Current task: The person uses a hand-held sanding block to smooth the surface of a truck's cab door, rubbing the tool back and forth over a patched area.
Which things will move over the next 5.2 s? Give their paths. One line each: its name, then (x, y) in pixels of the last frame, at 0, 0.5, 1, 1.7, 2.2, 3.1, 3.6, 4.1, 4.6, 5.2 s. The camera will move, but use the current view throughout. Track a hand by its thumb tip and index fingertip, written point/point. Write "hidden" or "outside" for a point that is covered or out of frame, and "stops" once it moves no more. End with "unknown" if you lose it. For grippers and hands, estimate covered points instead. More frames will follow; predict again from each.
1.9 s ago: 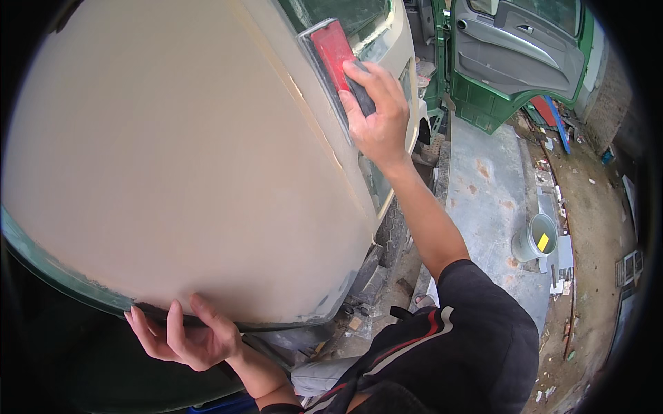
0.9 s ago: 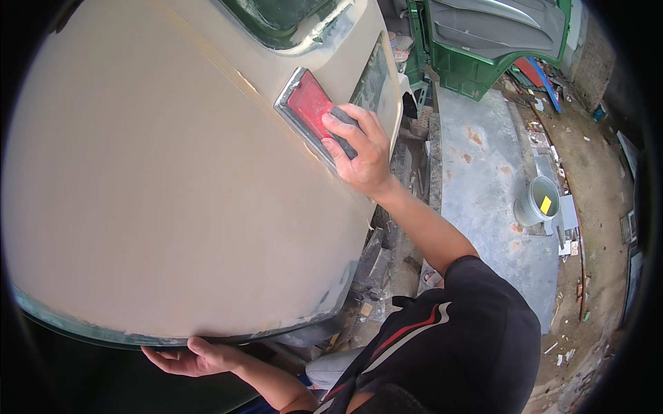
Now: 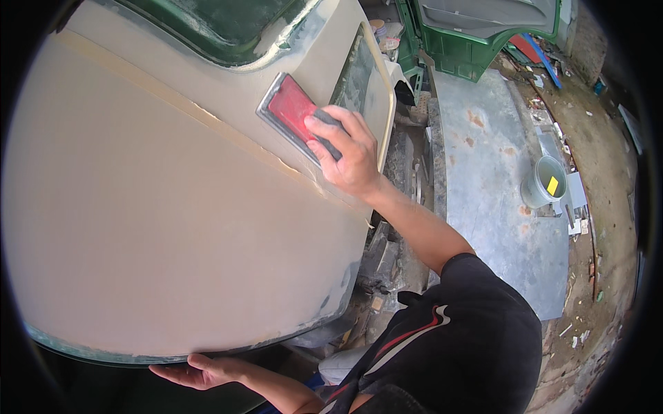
red sanding block with dark grey handle: (304, 120) (299, 100) (319, 60) (316, 70) (315, 93) (334, 154) (317, 139) (345, 169) (340, 172) (324, 153)
left hand: (183, 357)/(150, 363) (183, 358)/(151, 365) (186, 353)/(152, 358) (187, 350)/(154, 357) (187, 348)/(155, 357) (190, 351)/(159, 363) (221, 341)/(199, 347) (222, 344)/(203, 348) stops
right hand: (310, 137)/(309, 117) (304, 125)/(302, 102) (321, 78)/(322, 59) (317, 85)/(318, 61) (321, 108)/(321, 88) (338, 168)/(336, 155) (325, 157)/(322, 142) (345, 181)/(345, 171) (345, 185)/(343, 175) (331, 170)/(327, 158)

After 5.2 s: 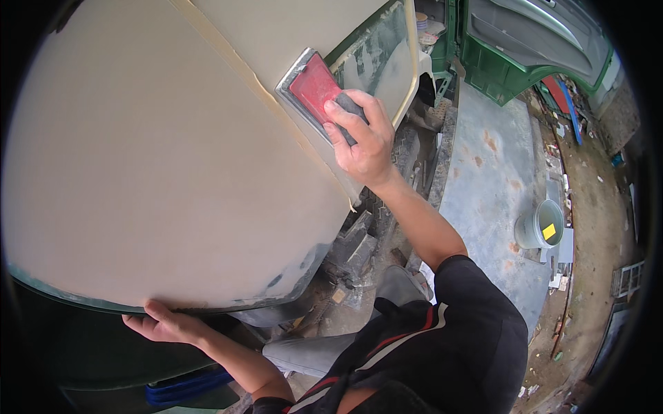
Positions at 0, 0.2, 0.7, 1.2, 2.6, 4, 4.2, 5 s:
red sanding block with dark grey handle: (325, 102) (355, 163) (318, 77) (344, 146) (349, 149) (353, 172) (329, 124) (316, 114)
left hand: (142, 304)/(128, 296) (142, 301)/(129, 296) (147, 299)/(133, 293) (147, 299)/(134, 293) (195, 299)/(175, 302) (218, 289)/(204, 287) stops
right hand: (328, 127)/(327, 106) (349, 167)/(352, 154) (326, 118)/(323, 94) (341, 152)/(340, 138) (355, 167)/(353, 152) (353, 181)/(353, 175) (334, 127)/(331, 113) (321, 117)/(316, 99)

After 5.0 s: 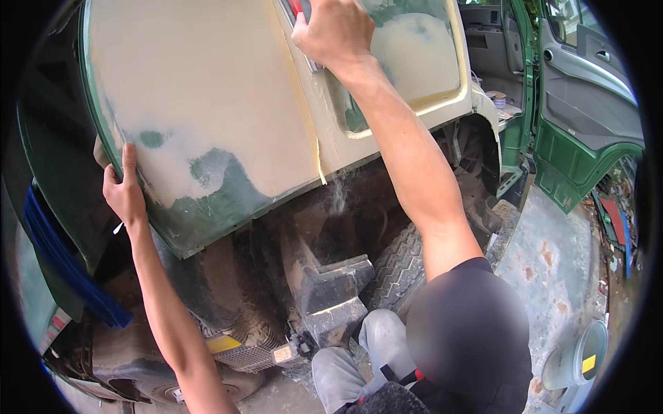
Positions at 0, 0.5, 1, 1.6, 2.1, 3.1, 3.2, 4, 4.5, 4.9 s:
red sanding block with dark grey handle: (301, 12) (301, 17) (318, 62) (327, 99) (326, 97) (326, 63) (328, 114) (332, 79) (327, 67) (320, 86)
right hand: (307, 18)/outside (308, 31)/(301, 10) (324, 86)/(315, 57) (331, 124)/(322, 93) (329, 125)/(324, 98) (334, 91)/(329, 66) (329, 138)/(324, 113) (335, 101)/(332, 78) (330, 86)/(327, 64) (322, 102)/(319, 82)

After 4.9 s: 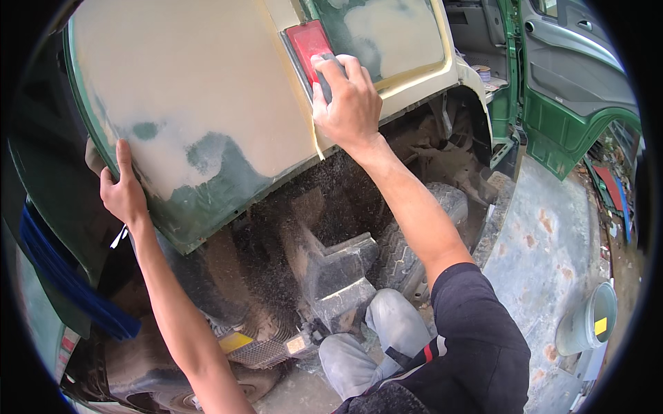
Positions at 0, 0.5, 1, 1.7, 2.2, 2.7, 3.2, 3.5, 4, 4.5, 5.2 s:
red sanding block with dark grey handle: (315, 65) (311, 10) (305, 32) (309, 25) (322, 52) (305, 29) (306, 37) (303, 18) (301, 24) (330, 75) (335, 100)
left hand: (122, 141)/(127, 165) (130, 139)/(132, 166) (124, 143)/(127, 167) (121, 168)/(108, 169) (84, 56)/(67, 83) (73, 68)/(67, 96) (77, 73)/(72, 100) (81, 69)/(71, 100) (76, 69)/(69, 102) (75, 64)/(71, 96) (72, 66)/(70, 96)
right hand: (318, 81)/(314, 61) (316, 22)/(314, 3) (312, 47)/(308, 22) (309, 47)/(310, 23) (319, 73)/(322, 47) (307, 49)/(309, 22) (300, 56)/(300, 29) (299, 38)/(299, 9) (300, 44)/(299, 16) (327, 91)/(327, 66) (331, 117)/(331, 91)

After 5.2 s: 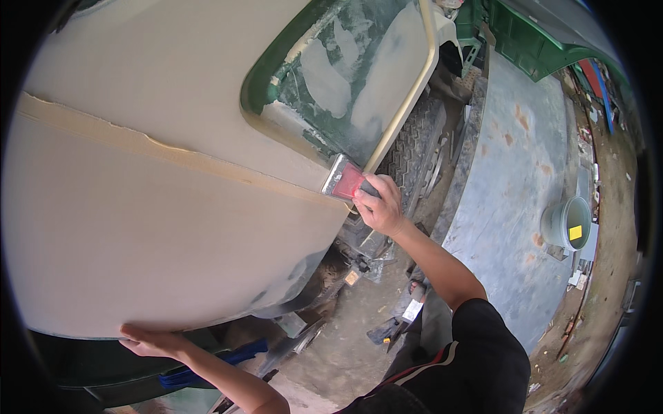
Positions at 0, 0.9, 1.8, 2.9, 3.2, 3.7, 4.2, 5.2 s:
red sanding block with dark grey handle: (352, 184) (325, 174) (360, 189) (350, 178) (348, 172) (354, 188) (331, 158) (328, 174)
left hand: (118, 323)/(124, 316) (114, 329)/(117, 318) (113, 326)/(114, 316) (243, 295)/(217, 305) (248, 295)/(219, 305) (246, 296)/(220, 306) (246, 291)/(221, 303) (246, 289)/(221, 301)
right hand: (352, 195)/(352, 190) (333, 191)/(329, 185) (363, 201)/(360, 194) (354, 184)/(353, 182) (353, 177)/(351, 177) (357, 190)/(356, 193) (342, 164)/(340, 161) (337, 176)/(330, 174)

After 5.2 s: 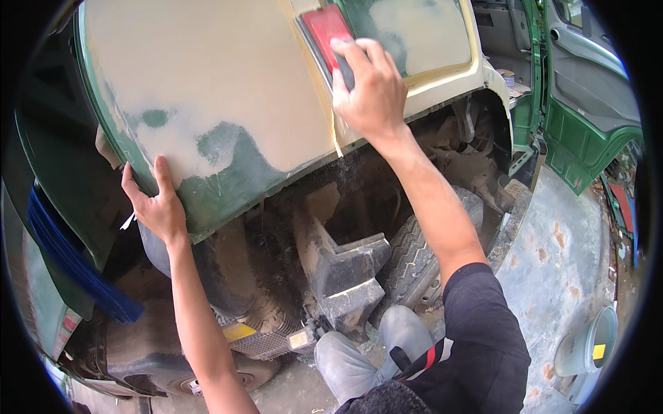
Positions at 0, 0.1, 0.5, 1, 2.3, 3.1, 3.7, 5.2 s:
red sanding block with dark grey handle: (333, 52) (320, 6) (324, 25) (339, 56) outside outside outside outside
left hand: (160, 157)/(132, 164) (158, 158)/(128, 164) (159, 158)/(133, 163) (160, 157)/(131, 163) (180, 191)/(144, 193) (86, 11)/(70, 29) (91, 10)/(76, 34) (79, 26)/(68, 44)
right hand: (341, 71)/(334, 47) (323, 4)/outside outside (342, 65)/(336, 42) outside outside outside outside

